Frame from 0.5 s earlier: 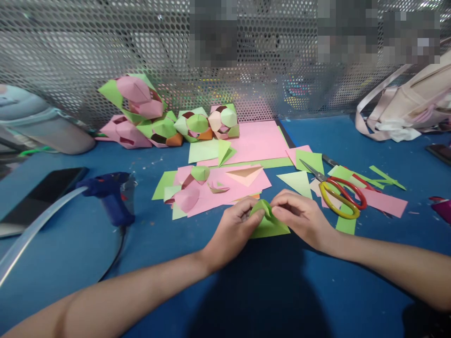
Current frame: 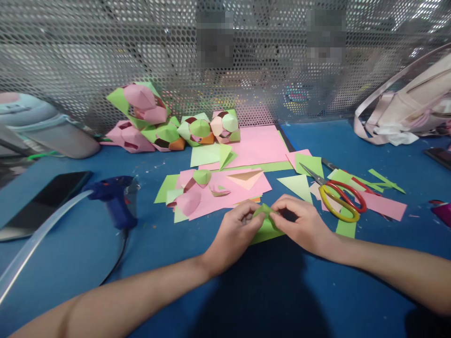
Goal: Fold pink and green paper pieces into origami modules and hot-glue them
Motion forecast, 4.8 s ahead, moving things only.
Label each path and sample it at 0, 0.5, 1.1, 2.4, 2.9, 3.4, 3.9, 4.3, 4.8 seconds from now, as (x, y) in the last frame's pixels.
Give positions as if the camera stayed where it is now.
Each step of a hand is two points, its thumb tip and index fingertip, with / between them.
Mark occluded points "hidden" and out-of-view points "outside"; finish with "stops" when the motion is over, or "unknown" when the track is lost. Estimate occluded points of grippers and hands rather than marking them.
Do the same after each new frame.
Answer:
green folded origami paper: (266, 225) (266, 227) (266, 227) (271, 234) (270, 236) (269, 237) (269, 238) (272, 234) (272, 229)
left hand: (265, 213)/(266, 219) (267, 214)/(267, 219) (268, 216)/(269, 216) (266, 226)/(272, 223) (275, 229)/(271, 223) (271, 226)/(270, 225) (270, 228)/(269, 229) (271, 226)/(274, 221) (267, 223)/(273, 219)
right hand: (274, 215)/(274, 218) (273, 214)/(274, 219) (275, 217)/(274, 217) (284, 228)/(270, 231) (283, 230)/(269, 229) (275, 227)/(274, 230) (275, 231)/(272, 232) (278, 224)/(274, 227) (279, 221)/(275, 225)

